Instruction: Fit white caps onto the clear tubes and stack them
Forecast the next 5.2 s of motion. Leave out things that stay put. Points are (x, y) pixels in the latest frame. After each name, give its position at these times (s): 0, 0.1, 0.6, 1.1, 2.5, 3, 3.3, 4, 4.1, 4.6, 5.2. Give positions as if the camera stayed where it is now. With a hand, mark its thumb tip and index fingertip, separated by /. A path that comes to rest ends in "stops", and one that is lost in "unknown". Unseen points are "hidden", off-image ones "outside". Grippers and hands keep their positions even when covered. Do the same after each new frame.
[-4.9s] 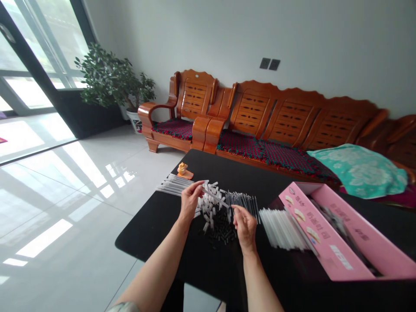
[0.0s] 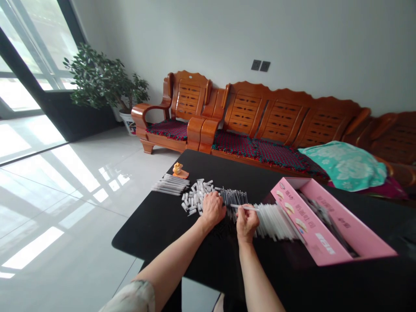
clear pen tube: (245, 207) (245, 208) (246, 207) (245, 208) (252, 205) (243, 206) (245, 206) (244, 206) (242, 206) (238, 205) (236, 206)
left hand: (225, 207)/(221, 205) (227, 209)/(222, 205) (227, 210)/(223, 205) (224, 208)/(224, 206) (212, 198)/(214, 199) (221, 205)/(220, 204) (222, 202)/(220, 199) (222, 207)/(223, 206) stops
right hand: (241, 206)/(241, 208) (241, 206)/(242, 208) (243, 206)/(243, 208) (242, 206)/(242, 208) (254, 206)/(253, 204) (244, 205)/(244, 205) (247, 207)/(245, 205) (244, 207)/(242, 204) (243, 207)/(241, 204) (238, 205)/(237, 204) (237, 205)/(236, 204)

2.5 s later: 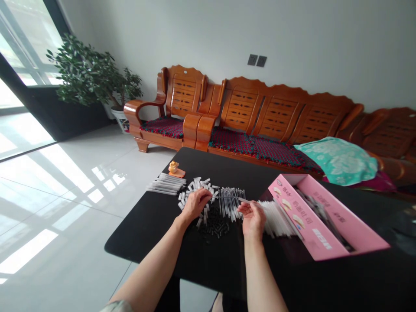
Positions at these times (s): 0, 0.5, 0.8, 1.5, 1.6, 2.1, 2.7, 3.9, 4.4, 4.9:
clear pen tube: (250, 203) (241, 203) (243, 204) (241, 204) (240, 204) (236, 203) stops
left hand: (209, 197)/(212, 198) (218, 203)/(217, 203) (219, 201)/(218, 198) (220, 205)/(220, 204) (220, 204)/(220, 201) (222, 204)/(219, 202) (222, 205)/(220, 203) (221, 203)/(219, 206) (221, 203)/(220, 203) (221, 203)/(219, 202)
right hand: (252, 203)/(251, 202) (242, 203)/(242, 202) (245, 205)/(243, 203) (242, 205)/(240, 202) (241, 205)/(239, 202) (236, 203)/(235, 202) (234, 204)/(233, 203) stops

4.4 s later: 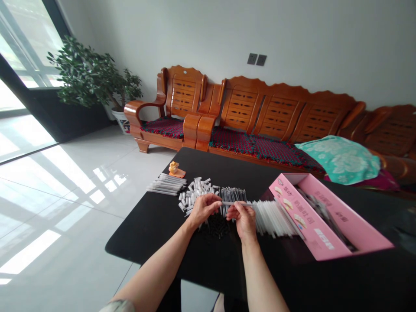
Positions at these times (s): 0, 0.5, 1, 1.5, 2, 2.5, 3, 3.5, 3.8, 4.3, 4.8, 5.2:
clear pen tube: (235, 204) (235, 204) (234, 203) (234, 204) (234, 204) (244, 204) (237, 206) (235, 207) (232, 207) (231, 207) (224, 208) (220, 206)
left hand: (222, 203)/(221, 203) (221, 203)/(219, 202) (221, 202)/(218, 207) (221, 203)/(219, 204) (221, 203)/(219, 201) (206, 192)/(206, 190) (216, 200)/(213, 201) (216, 199)/(214, 201) (211, 190)/(211, 190) (208, 188)/(209, 189) stops
right hand: (236, 203)/(234, 206) (236, 203)/(234, 205) (236, 203)/(234, 206) (235, 203)/(233, 205) (235, 203)/(233, 205) (244, 204)/(242, 204) (237, 204)/(233, 201) (235, 205)/(231, 202) (234, 203)/(227, 198) (233, 203)/(226, 197) (223, 209)/(218, 202) (220, 210)/(215, 202)

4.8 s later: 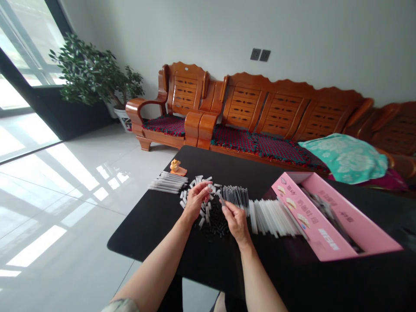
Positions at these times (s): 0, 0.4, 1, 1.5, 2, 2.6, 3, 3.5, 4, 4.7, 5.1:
clear pen tube: (226, 206) (221, 205) (219, 205) (217, 201) (176, 178) (174, 177) (172, 177) hidden hidden hidden hidden
clear pen tube: hidden hidden hidden hidden hidden hidden hidden (254, 211) (251, 200) (246, 204) (247, 205)
left hand: (209, 188)/(210, 183) (211, 188)/(210, 186) (215, 192)/(212, 193) (216, 193)/(214, 193) (169, 172)/(167, 173) unknown
right hand: (225, 207)/(220, 201) (221, 209)/(217, 201) (221, 209)/(217, 206) (225, 208)/(217, 211) (229, 206)/(226, 205) (229, 207)/(225, 207) (243, 204)/(240, 204) (253, 217)/(257, 222) (245, 200)/(245, 200) (243, 204)/(242, 205) (242, 204)/(241, 205)

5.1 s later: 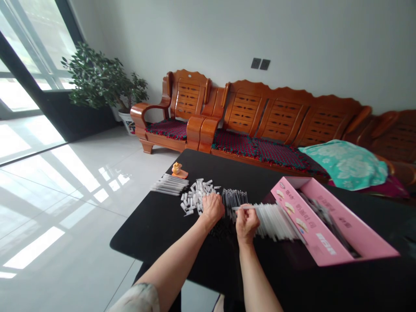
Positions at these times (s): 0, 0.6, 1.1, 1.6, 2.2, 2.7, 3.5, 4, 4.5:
clear pen tube: (246, 208) (248, 204) (252, 204) (251, 205) (239, 206) (245, 206) (239, 205) stops
thin pen refill: (223, 199) (222, 197) (229, 203) (229, 203) (230, 207) hidden hidden hidden hidden
right hand: (241, 207)/(241, 208) (249, 204)/(249, 203) (255, 205)/(254, 204) (252, 206)/(252, 204) (239, 206)/(238, 204) (246, 206)/(244, 204) (238, 205)/(238, 203) stops

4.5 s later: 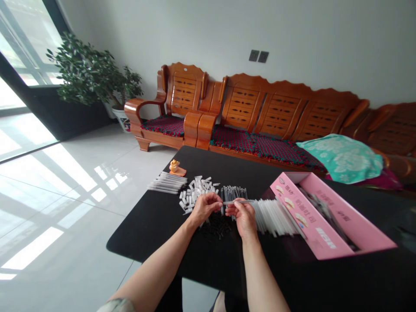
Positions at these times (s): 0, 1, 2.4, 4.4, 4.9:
clear pen tube: (237, 203) (237, 202) (237, 202) hidden (219, 203)
left hand: (223, 204)/(221, 204) (223, 203)/(220, 202) (222, 204)/(221, 206) (205, 187)/(206, 186) (211, 191)/(211, 192)

